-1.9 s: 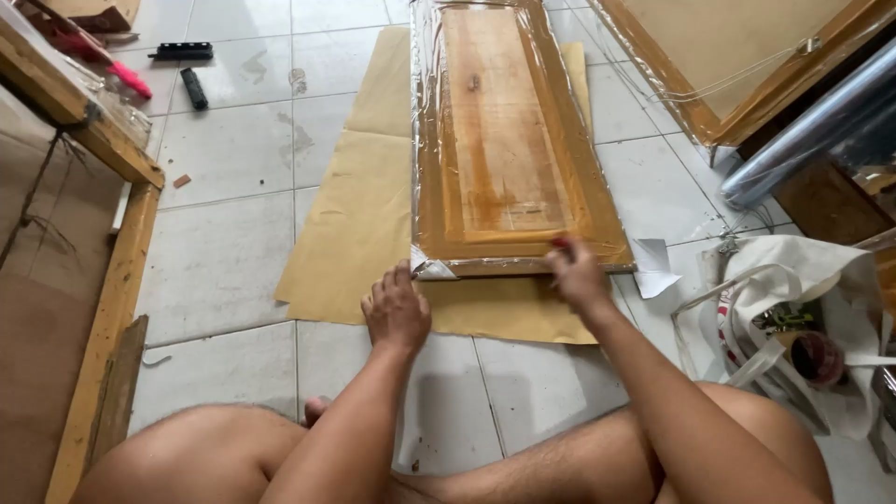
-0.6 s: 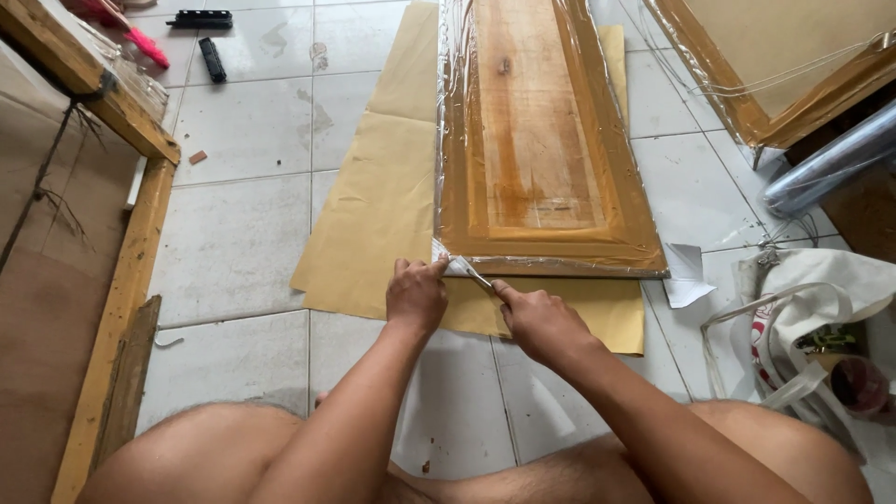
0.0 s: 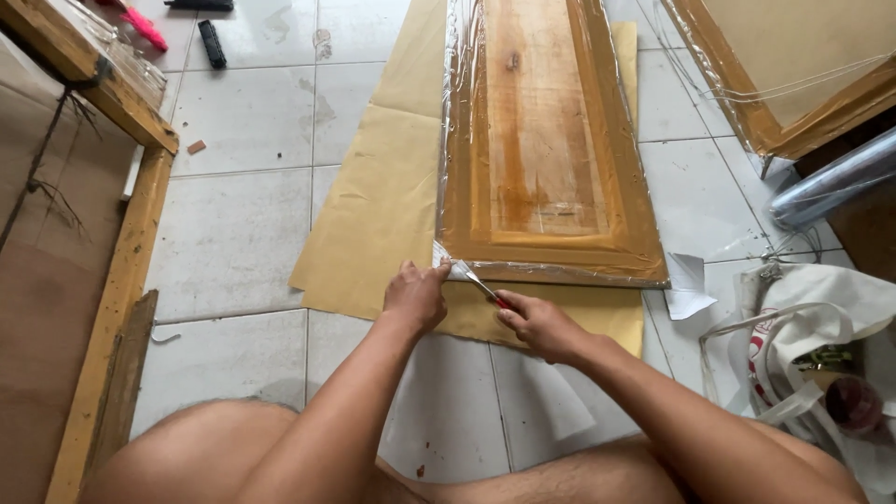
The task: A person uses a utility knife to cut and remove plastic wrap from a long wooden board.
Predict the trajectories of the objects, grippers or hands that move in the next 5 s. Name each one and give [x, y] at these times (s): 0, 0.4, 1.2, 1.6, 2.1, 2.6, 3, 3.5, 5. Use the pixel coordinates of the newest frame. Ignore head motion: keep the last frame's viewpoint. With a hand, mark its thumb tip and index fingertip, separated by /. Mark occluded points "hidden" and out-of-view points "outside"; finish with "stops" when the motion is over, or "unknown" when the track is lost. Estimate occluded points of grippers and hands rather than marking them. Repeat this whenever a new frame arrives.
red and black handled screwdriver: [494, 297] [491, 293] [528, 264] [491, 282] [485, 274] [488, 282] [482, 285] [516, 260] [479, 269]
left hand: [436, 294]/[447, 264] [426, 297]/[445, 256] [433, 299]/[444, 255] [436, 286]/[439, 262] [432, 300]/[441, 262] [436, 305]/[440, 265] [438, 300]/[439, 267] [440, 300]/[439, 264] [447, 320]/[444, 266]
right hand: [501, 316]/[497, 295] [497, 300]/[494, 288] [535, 249]/[517, 267] [498, 296]/[494, 278] [506, 287]/[496, 275] [492, 297]/[488, 284] [484, 302]/[483, 289] [525, 250]/[509, 270] [491, 276]/[484, 267]

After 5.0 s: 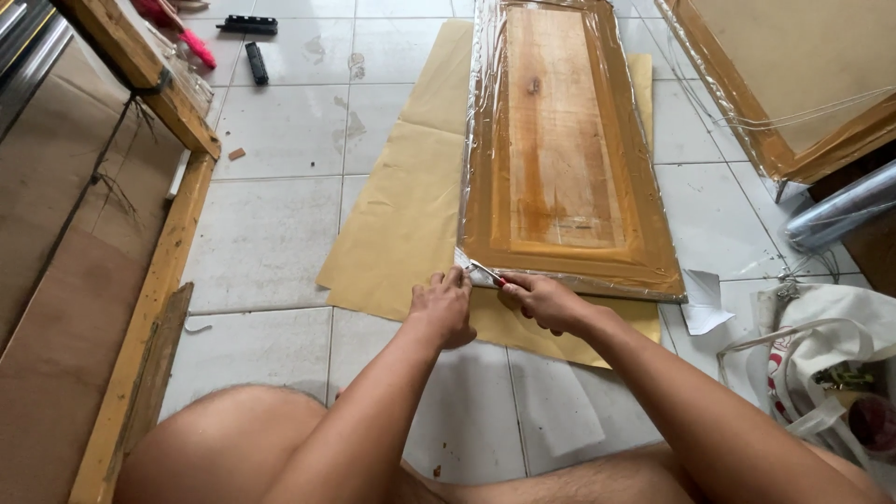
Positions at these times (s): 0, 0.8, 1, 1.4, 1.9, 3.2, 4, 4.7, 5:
red and black handled screwdriver: [497, 280] [485, 280] [483, 267] [501, 277] [501, 276] [479, 267] [488, 283] [539, 281] [521, 284]
left hand: [464, 329]/[462, 278] [464, 330]/[462, 276] [464, 332]/[463, 277] [467, 332]/[463, 276] [466, 335]/[462, 277] [474, 330]/[467, 276] [478, 334]/[469, 274] [474, 279]/[472, 267] [475, 272]/[472, 271]
right hand: [509, 286]/[501, 278] [488, 280]/[500, 307] [482, 271]/[484, 282] [507, 281]/[511, 288] [506, 282]/[510, 297] [488, 285]/[507, 301] [491, 274]/[498, 301] [534, 303]/[540, 290] [518, 304]/[521, 296]

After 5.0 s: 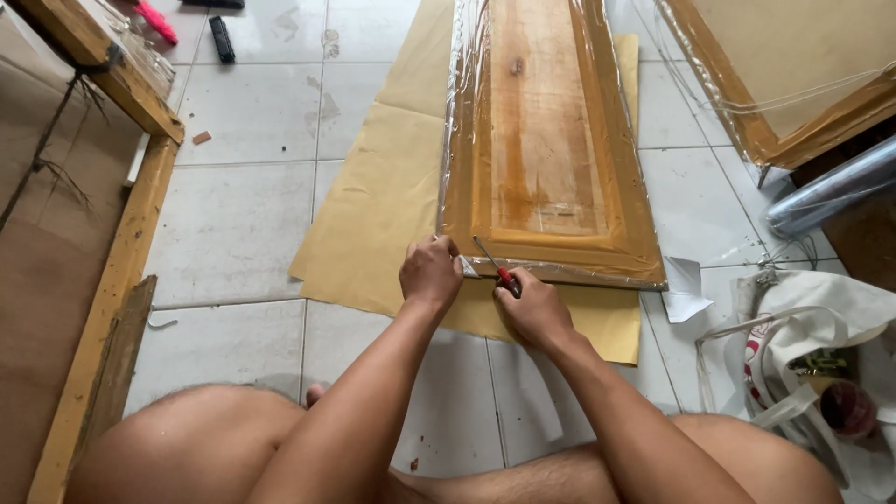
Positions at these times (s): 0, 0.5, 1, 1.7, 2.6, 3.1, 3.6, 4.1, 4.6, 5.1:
red and black handled screwdriver: [501, 273] [501, 274] [508, 274] [513, 267] stops
white paper corner protector: [465, 267] [464, 265] [468, 270] [441, 245] [484, 282] [488, 284] stops
left hand: [455, 261]/[452, 259] [458, 256]/[448, 257] [461, 272]/[472, 272] [462, 269]/[469, 266] [471, 275]/[479, 280] [477, 271]/[475, 269] [474, 278]/[474, 282] [477, 271]/[477, 267] [468, 273]/[469, 274] [471, 278]/[472, 272]
right hand: [498, 294]/[501, 285] [500, 297]/[505, 287] [509, 297]/[513, 287] [513, 288]/[518, 275] [513, 282]/[520, 269] stops

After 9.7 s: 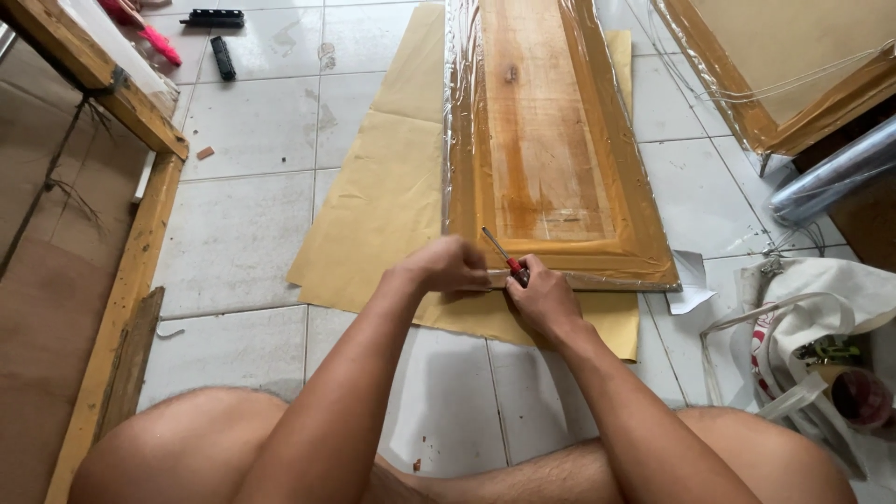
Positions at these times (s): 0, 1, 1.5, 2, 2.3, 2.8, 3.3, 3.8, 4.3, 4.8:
white paper corner protector: [478, 284] [473, 282] [476, 283] [478, 283] [473, 282] [463, 280] [472, 282] [471, 283] [472, 288] [459, 283]
left hand: [480, 287]/[474, 291] [449, 265]/[460, 268] [463, 272]/[451, 269] [463, 275]/[454, 267] [483, 251]/[478, 251] [445, 263]/[444, 259] [452, 265]/[440, 262] [455, 273]/[443, 262] [461, 277]/[444, 264] [443, 274]/[444, 265]

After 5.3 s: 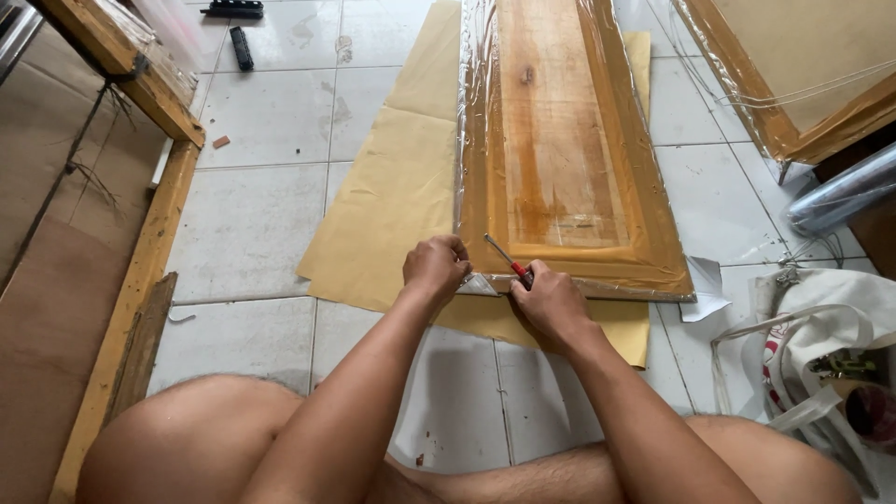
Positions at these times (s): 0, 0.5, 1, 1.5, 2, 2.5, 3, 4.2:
left hand: [464, 270]/[466, 267] [468, 267]/[473, 271] [460, 262]/[456, 263] [470, 262]/[470, 266] [457, 253]/[454, 254] [451, 264]/[455, 264] [450, 258]/[445, 268] [445, 259]/[451, 269]

